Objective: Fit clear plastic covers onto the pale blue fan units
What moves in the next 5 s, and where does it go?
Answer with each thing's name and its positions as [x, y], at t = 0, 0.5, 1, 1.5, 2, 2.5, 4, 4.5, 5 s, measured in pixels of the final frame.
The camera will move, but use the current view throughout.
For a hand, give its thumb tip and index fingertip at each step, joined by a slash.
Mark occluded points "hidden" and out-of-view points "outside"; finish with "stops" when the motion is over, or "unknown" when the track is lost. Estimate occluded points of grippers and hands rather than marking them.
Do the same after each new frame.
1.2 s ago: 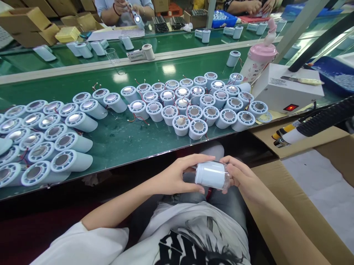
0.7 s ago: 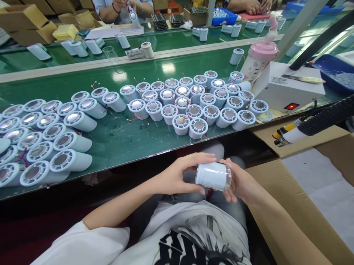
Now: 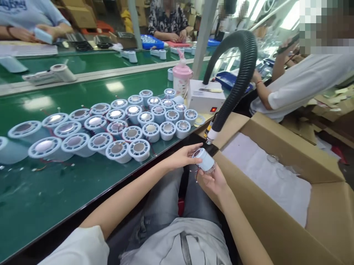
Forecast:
pale blue fan unit: [204, 160] [200, 155] [187, 186] [186, 196] [184, 198] [186, 198] hidden hidden hidden
clear plastic cover: [207, 163] [205, 158] [195, 188] [190, 196] [187, 198] [188, 198] hidden hidden hidden
pale blue fan unit: [49, 149] [49, 149] [49, 149] [49, 149] [49, 149] [49, 149] [44, 160] [47, 192] [84, 204]
left hand: [204, 162]/[207, 145] [200, 164]/[202, 146] [188, 207]/[191, 173] [180, 222]/[189, 175] [177, 220]/[185, 175] [177, 243]/[180, 178] [49, 136]/[39, 144] [52, 170]/[40, 183] [86, 196]/[81, 188]
right hand: [206, 157]/[199, 162] [206, 150]/[198, 159] [208, 184]/[191, 175] [196, 208]/[191, 181] [196, 210]/[192, 199] [197, 217]/[196, 185] unknown

